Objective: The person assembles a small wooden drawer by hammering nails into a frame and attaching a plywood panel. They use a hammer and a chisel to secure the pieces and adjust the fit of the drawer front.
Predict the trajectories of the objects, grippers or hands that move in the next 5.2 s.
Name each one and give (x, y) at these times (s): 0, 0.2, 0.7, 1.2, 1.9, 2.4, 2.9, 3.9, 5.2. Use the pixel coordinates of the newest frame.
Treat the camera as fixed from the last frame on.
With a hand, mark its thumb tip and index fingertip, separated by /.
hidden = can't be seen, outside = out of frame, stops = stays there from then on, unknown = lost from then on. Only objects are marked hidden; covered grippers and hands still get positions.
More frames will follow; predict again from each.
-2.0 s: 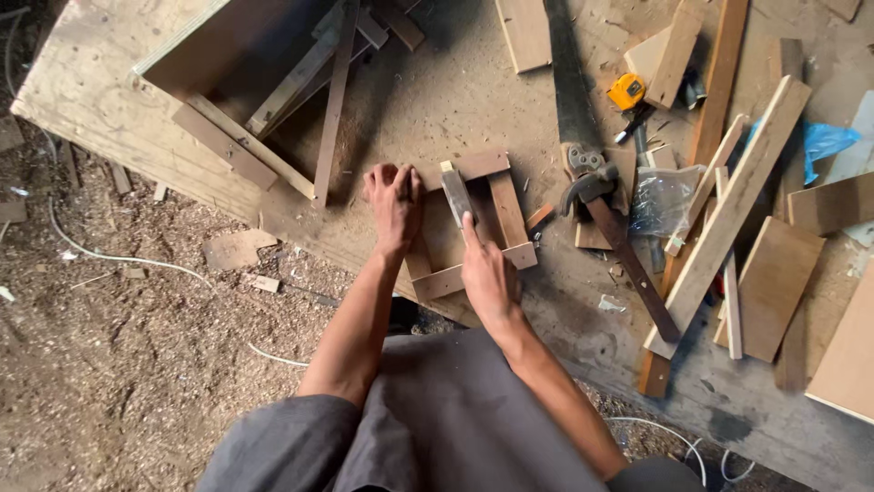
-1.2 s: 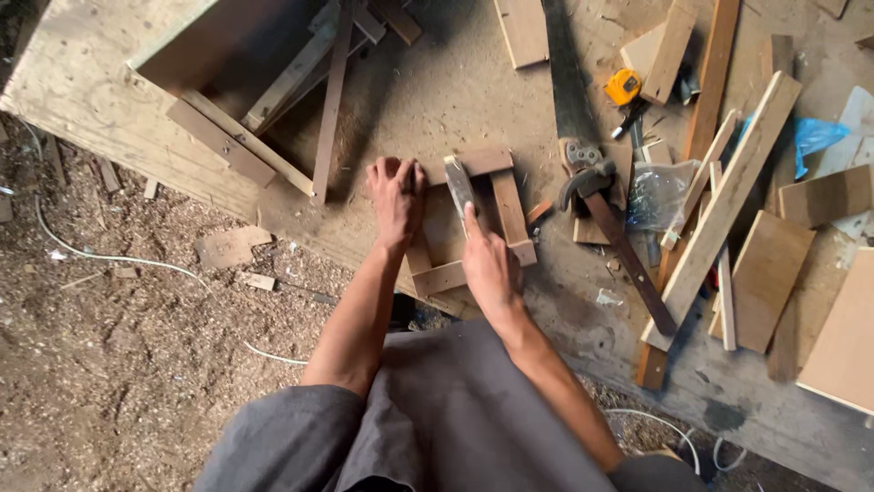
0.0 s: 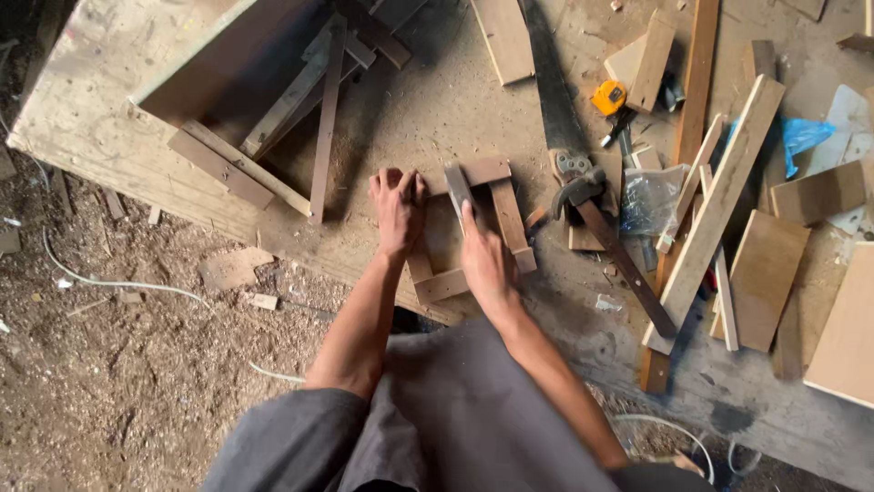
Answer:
small wooden drawer: (462, 230) (463, 230) (461, 219) (458, 220) (459, 220) (464, 220) (467, 203) (458, 214) (432, 169)
wooden-handled chisel: (467, 217) (471, 223) (468, 215) (465, 213) (469, 214) (467, 209) (468, 186) (472, 209) (561, 243)
left hand: (420, 179)/(414, 166) (420, 178)/(415, 166) (419, 171)/(413, 161) (418, 170)/(413, 162) (422, 170)/(416, 160) (420, 164)/(415, 156) (418, 159)/(413, 150) (421, 159)/(416, 151) (435, 244)/(445, 214)
right hand: (471, 234)/(471, 202) (472, 236)/(470, 202) (473, 239)/(472, 208) (471, 237)/(468, 201) (468, 233)/(468, 201) (468, 223)/(465, 186) (472, 216)/(471, 184) (472, 221)/(474, 191) (545, 261)/(553, 234)

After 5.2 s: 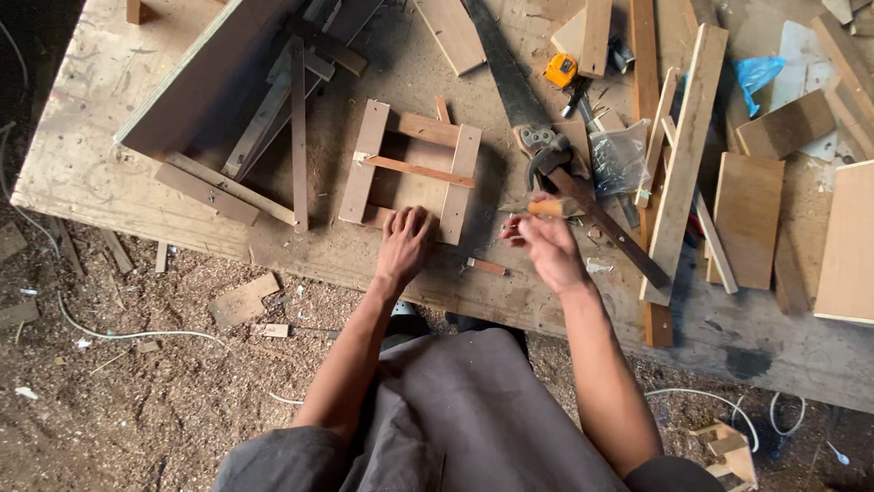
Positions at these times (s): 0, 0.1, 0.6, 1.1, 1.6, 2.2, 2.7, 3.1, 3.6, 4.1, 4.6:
small wooden drawer: (411, 171) (409, 172) (384, 180) (394, 168) (393, 155) (389, 154) (392, 158) (389, 157) (386, 166) stops
wooden-handled chisel: (538, 208) (543, 206) (527, 195) (528, 175) (508, 115) (513, 108) (492, 114) (543, 99) (515, 148) (536, 122) (569, 103)
left hand: (427, 241)/(431, 210) (429, 242)/(428, 216) (456, 215)/(426, 174) (462, 199)/(429, 176) (442, 146)/(420, 173) (435, 142)/(416, 168) (439, 148)/(419, 173) (434, 152)/(416, 175) (437, 164)/(419, 183) (442, 155)/(423, 177) (430, 157)/(415, 177)
right hand: (526, 228)/(530, 201) (532, 210)/(533, 200) (523, 185)/(520, 184) (563, 169)/(527, 180) (556, 55)/(514, 107) (569, 41)/(524, 92) (519, 60)/(493, 111) (600, 38)/(559, 80) (545, 106)/(525, 136) (597, 55)/(558, 97) (650, 49)/(597, 92)

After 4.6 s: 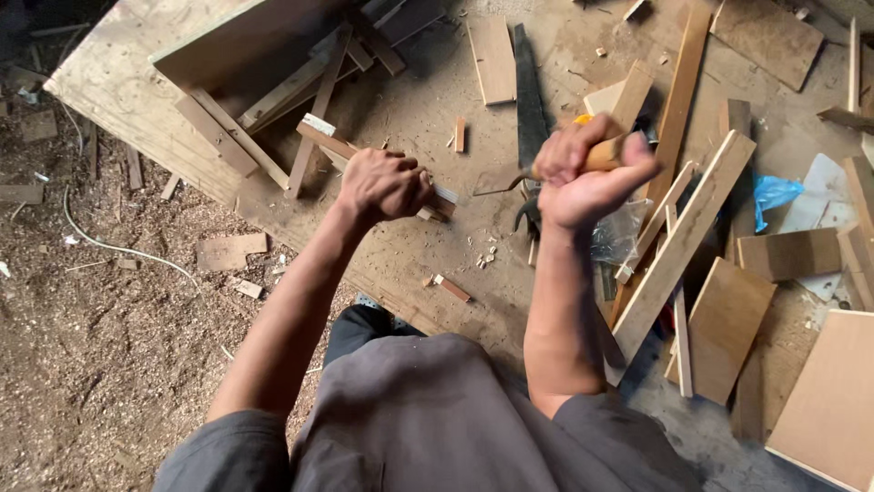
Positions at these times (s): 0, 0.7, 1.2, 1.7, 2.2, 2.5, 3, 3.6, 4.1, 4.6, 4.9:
small wooden drawer: (376, 171) (385, 171) (382, 171) (385, 166) (385, 160) (380, 169) (387, 175) (388, 209) (390, 206) (384, 209) (382, 211)
wooden-handled chisel: (549, 169) (515, 190) (531, 189) (548, 181) (510, 176) (541, 176) (533, 187) (503, 238) (478, 225) stops
left hand: (421, 177)/(399, 190) (432, 176)/(402, 195) (427, 172)/(399, 187) (432, 172)/(406, 189) (437, 166)/(410, 188) (431, 172)/(404, 190) (432, 158)/(407, 179) (436, 154)/(422, 164) (408, 217)/(408, 186) (408, 214)/(408, 185) (417, 227)/(423, 188)
right hand: (638, 144)/(580, 169) (595, 155)/(546, 175) (597, 161)/(551, 181) (607, 166)/(559, 192) (571, 152)/(528, 178) (599, 152)/(552, 180) (568, 151)/(537, 181) (545, 220)/(517, 240) (512, 210)/(490, 230) (520, 211)/(496, 231) (522, 218)/(497, 235)

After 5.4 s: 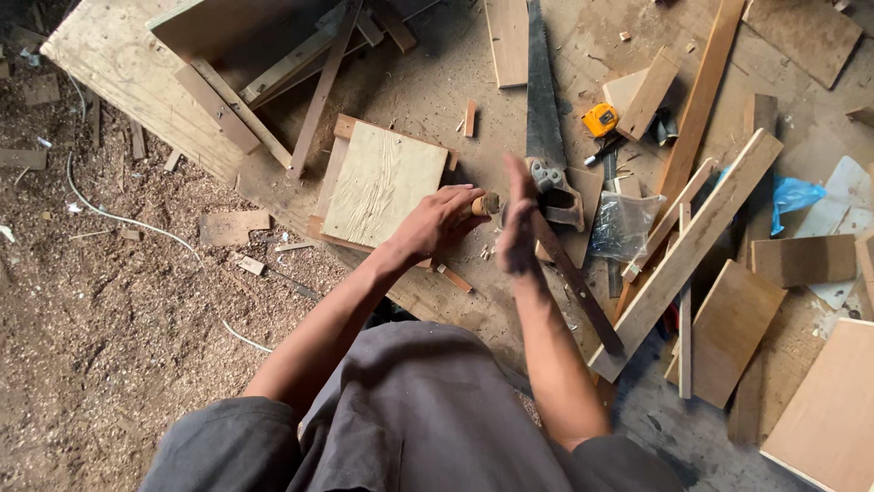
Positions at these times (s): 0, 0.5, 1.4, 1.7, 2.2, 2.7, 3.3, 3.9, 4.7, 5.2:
wooden-handled chisel: (470, 209) (472, 214) (472, 211) (467, 210) (421, 185) (384, 177) (477, 238) (504, 242) (471, 224) (371, 189)
claw hammer: (563, 264) (554, 242) (589, 227) (624, 228) (586, 212) (574, 268) (579, 269) stops
left hand: (476, 224)/(481, 194) (472, 230)/(486, 195) (487, 224)/(490, 199) (487, 221)/(489, 199) (438, 182)/(441, 178) (357, 161)/(361, 153) (482, 249)/(494, 214) (408, 280)/(411, 220) (410, 259)/(399, 219) (360, 211)/(339, 178)
right hand: (516, 196)/(505, 161) (545, 235)/(555, 224) (568, 234)/(573, 228) (607, 234)/(601, 221) (575, 217)/(584, 224) (550, 250)/(569, 242) (535, 240)/(530, 213) (499, 236)/(507, 229) (472, 235)/(481, 219) (394, 204)/(369, 194)

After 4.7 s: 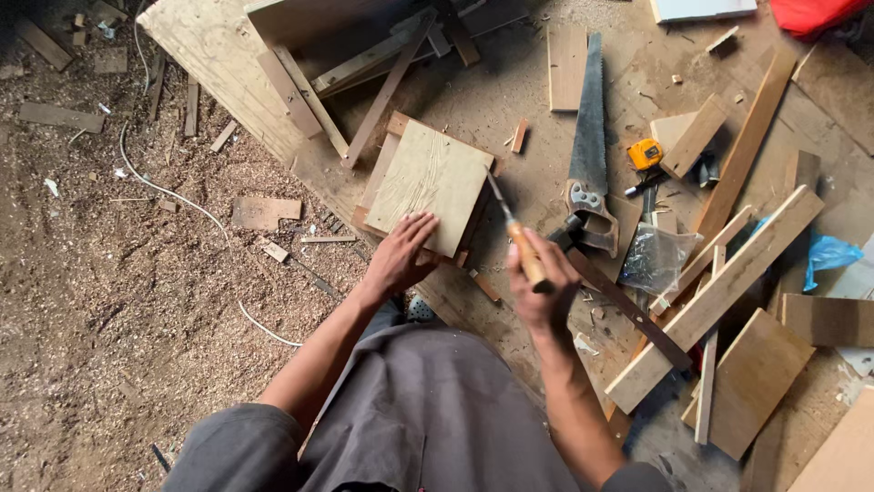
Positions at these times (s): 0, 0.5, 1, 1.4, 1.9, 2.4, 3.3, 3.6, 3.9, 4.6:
wooden-handled chisel: (515, 230) (418, 185) (419, 179) (379, 178) (356, 202) (361, 209) stops
claw hammer: (609, 291) (609, 291) (609, 291) (608, 295) (530, 205) (423, 132) (421, 139) (415, 121) (422, 123) (417, 146)
left hand: (442, 258)/(437, 218) (401, 205)/(387, 170) (423, 207)/(427, 177) (389, 190)/(389, 165) (411, 203)/(402, 171) (408, 199)/(406, 173) stops
right hand: (515, 241)/(525, 226) (437, 202)/(415, 189) (440, 224)/(435, 173) (574, 270)/(591, 255) (527, 215)/(538, 216) (430, 144)/(446, 146) (427, 145)/(442, 148) (425, 140)/(440, 143) (431, 140)/(444, 143) (428, 154)/(443, 152)

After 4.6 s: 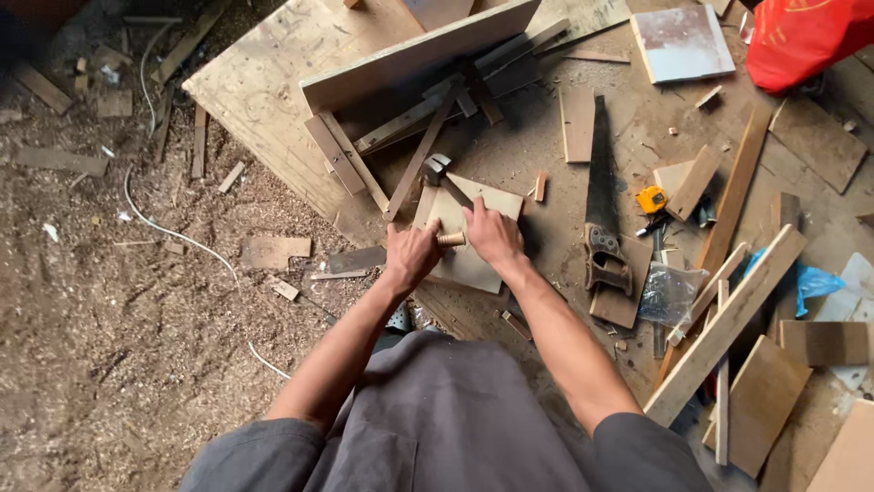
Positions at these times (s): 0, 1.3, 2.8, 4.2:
small wooden drawer: (466, 232) (468, 262) (511, 273) (511, 273)
wooden-handled chisel: (396, 251) (466, 192) (539, 239) (570, 246)
claw hammer: (460, 198) (557, 332) (593, 335) (762, 301)
left hand: (439, 242)/(437, 221) (473, 218)/(457, 201) (527, 211)/(527, 226) (606, 240)/(584, 254)
right hand: (468, 205)/(479, 202) (552, 327)/(546, 333) (580, 332)/(573, 337) (715, 305)/(705, 308)

